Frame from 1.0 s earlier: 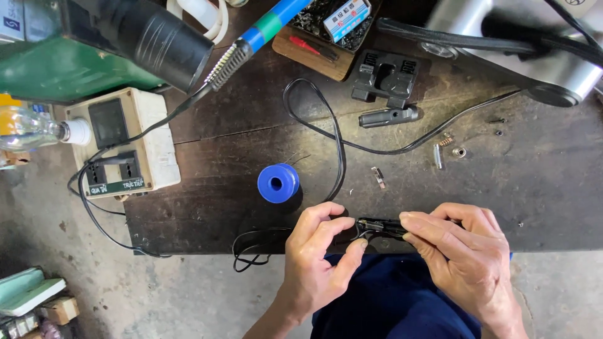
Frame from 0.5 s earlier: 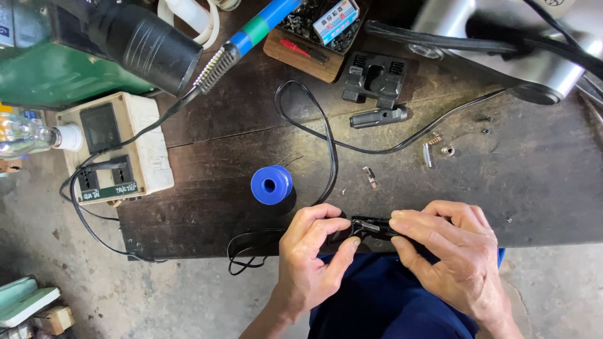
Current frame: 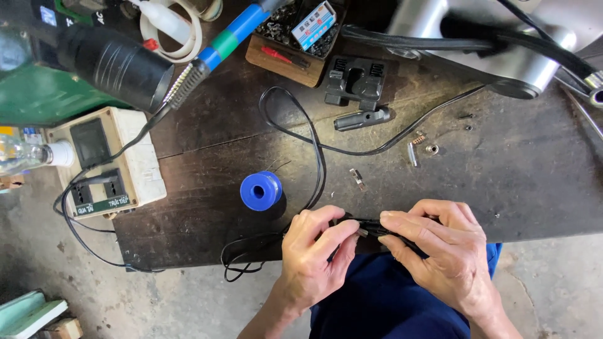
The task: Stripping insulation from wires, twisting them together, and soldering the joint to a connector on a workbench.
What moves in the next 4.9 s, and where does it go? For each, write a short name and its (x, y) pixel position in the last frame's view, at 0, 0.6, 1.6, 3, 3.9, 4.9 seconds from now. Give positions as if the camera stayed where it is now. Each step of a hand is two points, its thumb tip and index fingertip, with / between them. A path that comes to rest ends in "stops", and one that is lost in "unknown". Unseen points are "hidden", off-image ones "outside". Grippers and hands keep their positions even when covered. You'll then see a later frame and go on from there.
left hand: (353, 228)/(356, 226) (342, 228)/(347, 225) (345, 227)/(347, 222) (349, 236)/(355, 233) (346, 239)/(350, 237) (354, 231)/(354, 227)

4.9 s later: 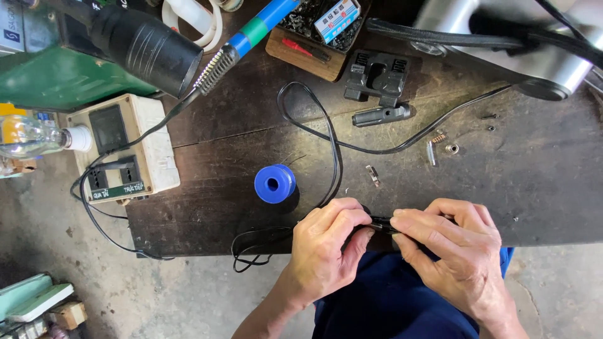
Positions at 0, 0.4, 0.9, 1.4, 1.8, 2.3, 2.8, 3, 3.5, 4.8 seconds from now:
black plastic plug connector with wired metal contact: (384, 224) (376, 224) (374, 224) (373, 226) (394, 227) (396, 223) (395, 223) (378, 222) (376, 222) (363, 221)
left hand: (368, 225)/(368, 221) (367, 232)/(360, 223) (365, 231)/(361, 221) (366, 229)/(370, 223) (367, 225)/(371, 220) (380, 217)/(381, 215) (356, 225)/(367, 214) (341, 222)/(351, 207) (347, 223)/(350, 219) (345, 227)/(340, 203)
right hand: (399, 227)/(396, 221) (379, 226)/(376, 225) (379, 222)/(380, 221) (381, 215)/(377, 218) (395, 234)/(408, 216) (408, 220)/(401, 220) (398, 224)/(385, 220) (392, 223)/(376, 221) (381, 226)/(371, 220) (381, 222)/(368, 216)

